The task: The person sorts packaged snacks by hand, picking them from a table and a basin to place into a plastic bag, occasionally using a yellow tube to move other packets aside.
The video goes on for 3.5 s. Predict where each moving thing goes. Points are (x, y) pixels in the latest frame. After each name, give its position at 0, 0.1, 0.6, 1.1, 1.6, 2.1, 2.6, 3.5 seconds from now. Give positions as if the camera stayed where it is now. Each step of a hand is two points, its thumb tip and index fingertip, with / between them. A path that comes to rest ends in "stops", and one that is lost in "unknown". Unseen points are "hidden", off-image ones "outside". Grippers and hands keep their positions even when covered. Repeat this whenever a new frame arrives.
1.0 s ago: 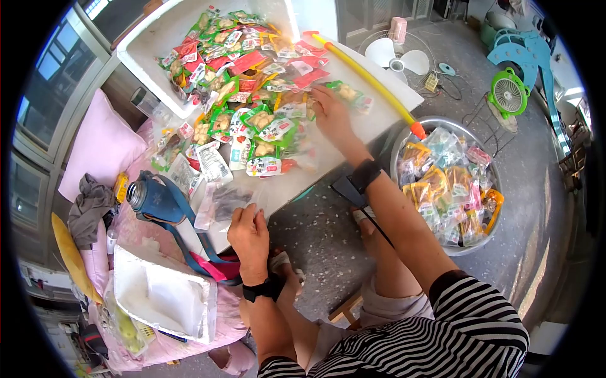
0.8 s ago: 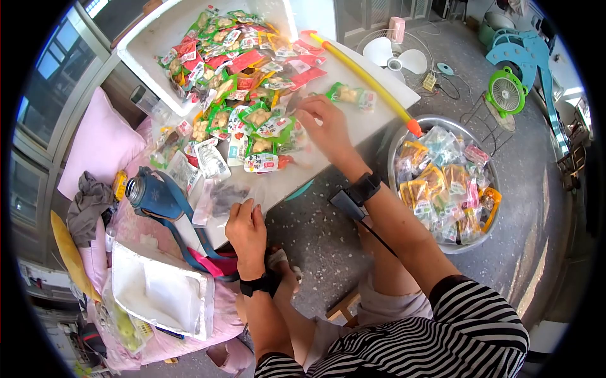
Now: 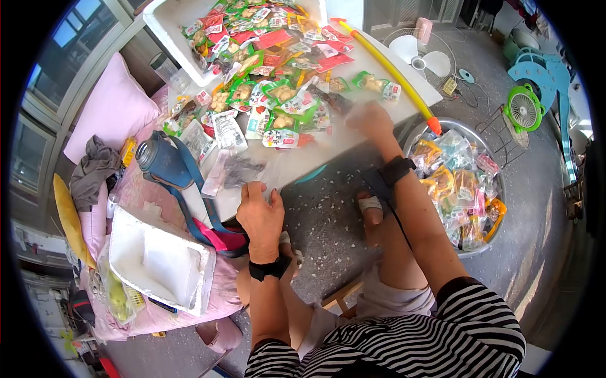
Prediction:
clear packet with dark snack and pale pink label: (336, 102) (338, 101) (349, 122) (301, 163) (282, 159) (244, 174) (224, 176) (231, 169)
left hand: (272, 193)/(263, 188) (272, 193)/(264, 189) (264, 189)/(264, 186) (260, 187)/(260, 183) (254, 186)/(254, 181) (262, 187)/(262, 183) (255, 190)/(255, 188) (261, 202)/(255, 203)
right hand: (348, 122)/(367, 111) (352, 116)/(365, 110) (377, 111)/(370, 107) (329, 140)/(320, 135) (310, 151)/(301, 140) (273, 175)/(272, 177) (260, 192)/(261, 195) (263, 167)/(265, 160)

